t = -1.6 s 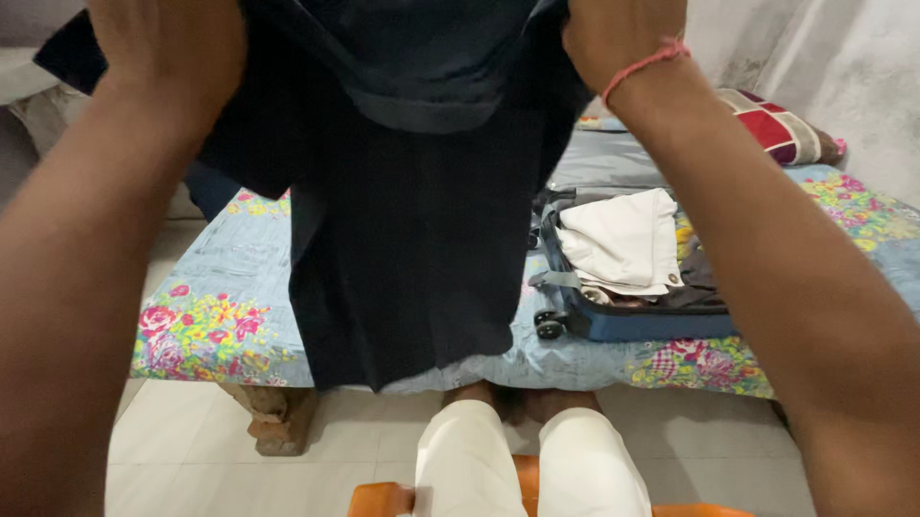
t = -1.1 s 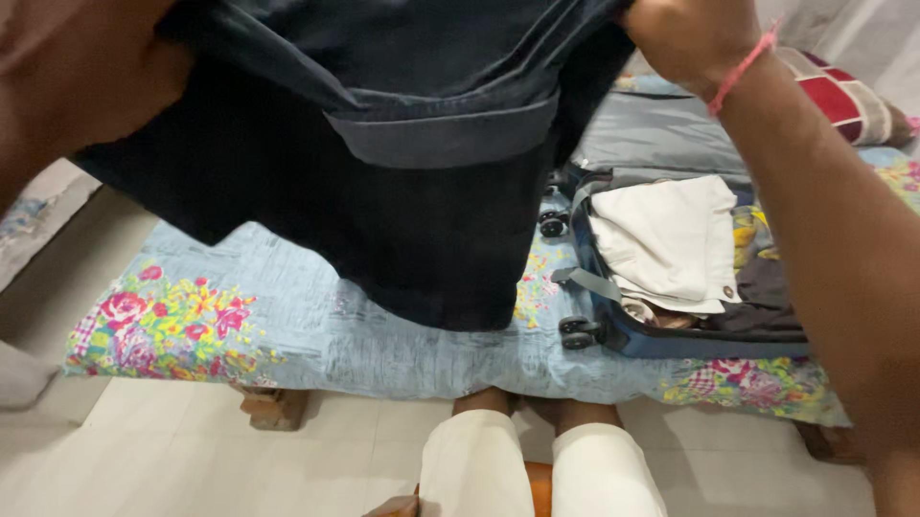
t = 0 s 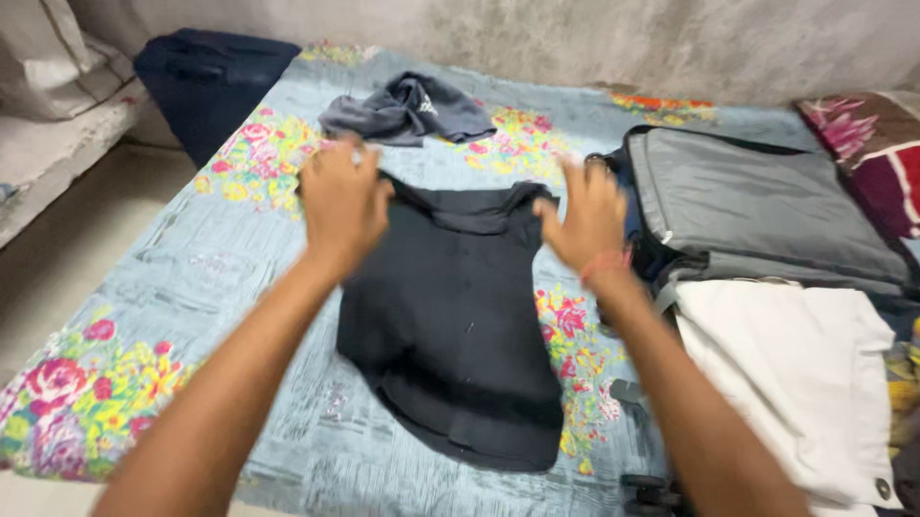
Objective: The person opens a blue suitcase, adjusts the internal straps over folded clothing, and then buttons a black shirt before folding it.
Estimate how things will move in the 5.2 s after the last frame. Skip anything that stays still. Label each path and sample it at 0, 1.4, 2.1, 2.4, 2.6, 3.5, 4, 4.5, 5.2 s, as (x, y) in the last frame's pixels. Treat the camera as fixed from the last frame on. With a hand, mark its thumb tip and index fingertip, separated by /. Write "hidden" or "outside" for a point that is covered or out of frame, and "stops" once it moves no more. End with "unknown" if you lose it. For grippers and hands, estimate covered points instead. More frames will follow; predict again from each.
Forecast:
black button-up shirt: (448, 309) (452, 359) (465, 343) (464, 312) (459, 319) (464, 295) (465, 266) (463, 275) (466, 288)
left hand: (386, 190)/(373, 154) (328, 427)/(329, 401) (453, 257)/(445, 252) (452, 226)/(443, 186) (465, 237)/(464, 214) (468, 210)/(458, 204) (467, 206)/(461, 203) (466, 198)/(461, 185) (468, 202)/(464, 191)
right hand: (537, 210)/(561, 166) (574, 476)/(597, 435) (489, 260)/(491, 237) (490, 221)/(501, 173) (482, 244)/(478, 218) (499, 223)/(488, 214) (494, 217)/(487, 210) (487, 211)/(485, 202) (482, 202)/(474, 190)

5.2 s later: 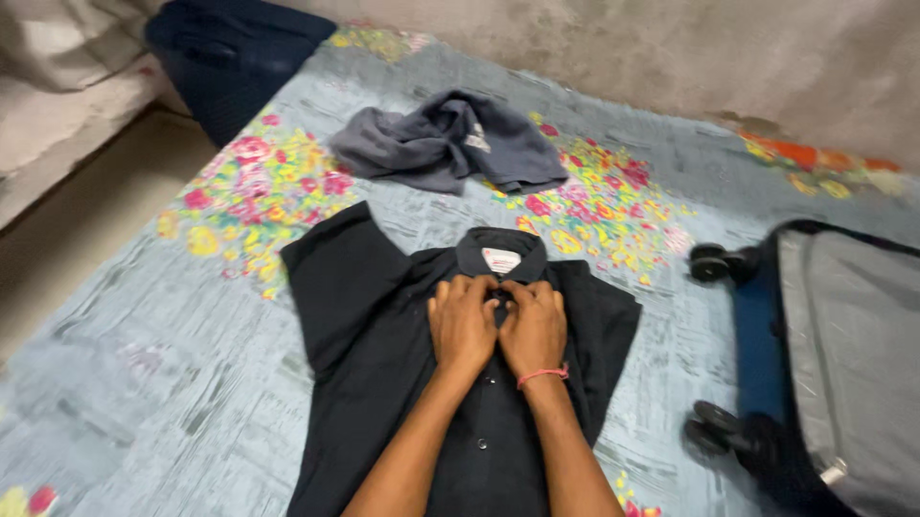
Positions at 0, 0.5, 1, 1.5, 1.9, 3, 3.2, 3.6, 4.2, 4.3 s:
black button-up shirt: (467, 431) (469, 428) (469, 429) (471, 401) stops
left hand: (496, 302)/(492, 285) (495, 292)/(491, 277) (493, 292)/(478, 294) (492, 291)/(488, 287) (493, 288)/(493, 285) (485, 284)/(487, 283) stops
right hand: (514, 304)/(507, 284) (506, 298)/(509, 289) (503, 299)/(506, 297) (503, 294)/(504, 293) (503, 298)/(505, 294) (496, 292)/(497, 288) stops

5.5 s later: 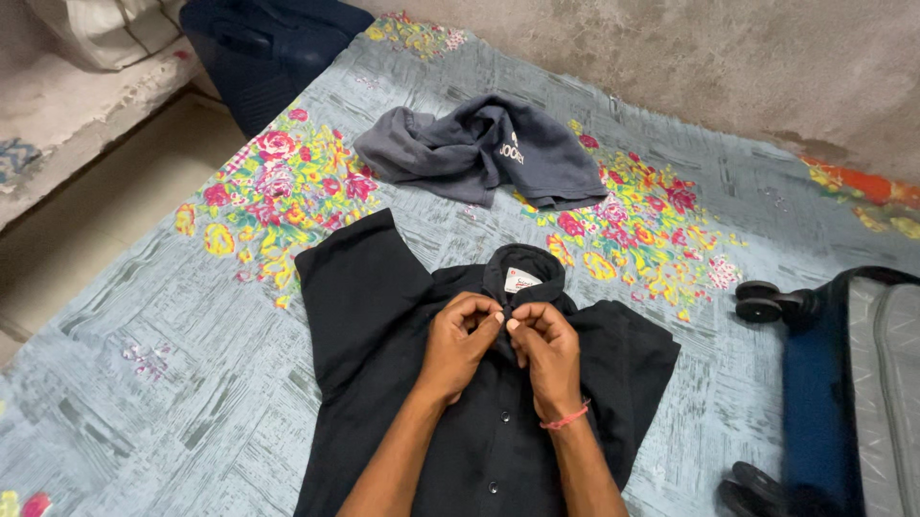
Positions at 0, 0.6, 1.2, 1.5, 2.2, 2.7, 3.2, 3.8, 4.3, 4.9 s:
black button-up shirt: (477, 445) (479, 447) (478, 445) (478, 445) (479, 444) (479, 446) (481, 449) (478, 467) (477, 451) (479, 448)
left hand: (500, 316)/(502, 316) (503, 318)/(504, 315) (507, 318)/(506, 314) (515, 323)/(513, 309) (517, 323)/(518, 308) (511, 317)/(512, 310) (514, 321)/(517, 311) (518, 326)/(522, 317) (520, 327)/(524, 314) (509, 316)/(516, 306)
right hand: (512, 323)/(514, 317) (512, 321)/(517, 318) (516, 322)/(517, 321) (523, 318)/(524, 315) (527, 317)/(527, 322) (523, 318)/(523, 313) (533, 323)/(532, 319) (529, 327)/(535, 320) (540, 323)/(541, 321) (548, 312)/(545, 303)

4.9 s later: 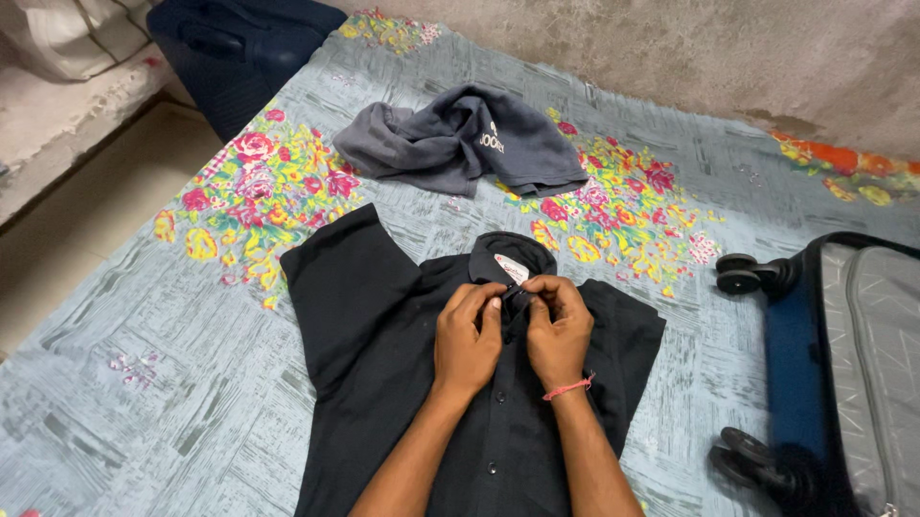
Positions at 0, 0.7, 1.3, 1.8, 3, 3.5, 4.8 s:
black button-up shirt: (474, 431) (470, 448) (462, 460) stops
left hand: (495, 301)/(501, 291) (512, 368)/(505, 348) (500, 351)/(497, 348) (499, 358)/(499, 353) (507, 367)/(505, 362) (506, 367)/(501, 353) (499, 357)/(494, 350)
right hand: (534, 294)/(530, 286) (537, 293)/(538, 287) (555, 304)/(558, 300) (513, 359)/(516, 351) (520, 352)/(520, 355) (520, 353)/(514, 351) (518, 351)/(514, 350)

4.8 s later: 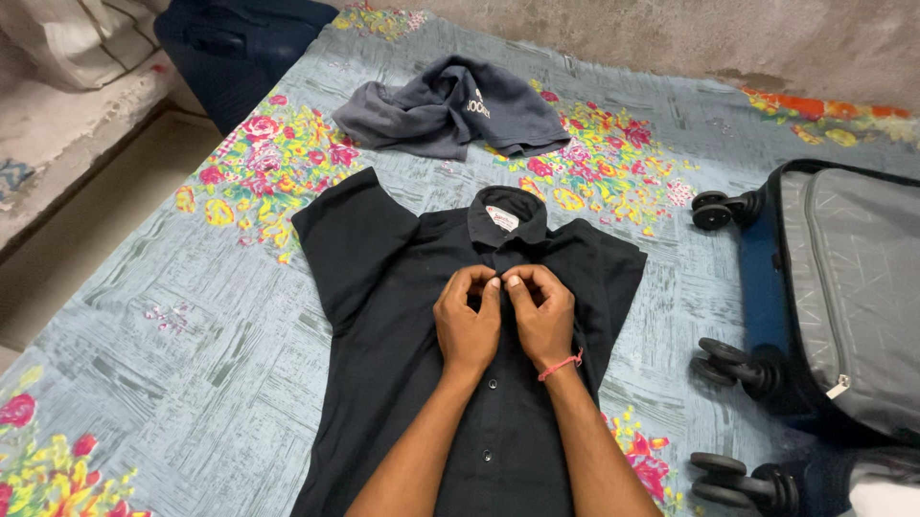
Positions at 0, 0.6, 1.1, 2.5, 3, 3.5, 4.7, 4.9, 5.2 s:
black button-up shirt: (471, 378) (473, 389) (466, 383) (467, 396) (463, 396) (462, 401) stops
left hand: (494, 281)/(490, 276) (494, 288)/(490, 275) (501, 286)/(498, 278) (488, 343)/(489, 335) (498, 337)/(490, 321) (490, 334)/(475, 329) (492, 331)/(483, 331) stops
right hand: (512, 277)/(508, 277) (517, 280)/(514, 279) (520, 337)/(508, 324) (509, 340)/(507, 328) (504, 337)/(504, 335) (502, 337)/(506, 332) (503, 334)/(506, 335) (501, 336)/(502, 335) (501, 332)/(505, 326)

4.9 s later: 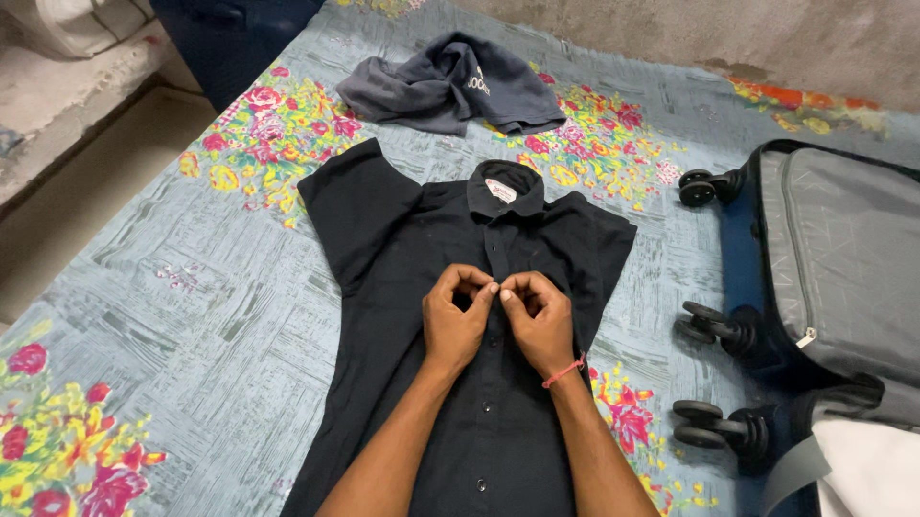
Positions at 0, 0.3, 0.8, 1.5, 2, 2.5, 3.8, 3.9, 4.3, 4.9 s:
black button-up shirt: (469, 352) (468, 352) (467, 353) (466, 356) (465, 357) (459, 397) (458, 415) (457, 414) (464, 412) (473, 409)
left hand: (495, 285)/(487, 282) (496, 285)/(490, 287) (497, 287)/(491, 285) (497, 340)/(486, 329) (487, 355)/(482, 349) (490, 350)/(483, 336) (494, 366)/(486, 357) (493, 366)/(486, 360) (487, 365)/(484, 362) (486, 353)/(485, 351)
right hand: (504, 291)/(504, 291) (504, 287)/(507, 282) (504, 286)/(509, 272) (507, 285)/(509, 270) (510, 282)/(513, 273) (511, 355)/(513, 345) (515, 360)/(509, 364) (516, 358)/(509, 361) (505, 358)/(507, 355) (499, 361)/(495, 344)

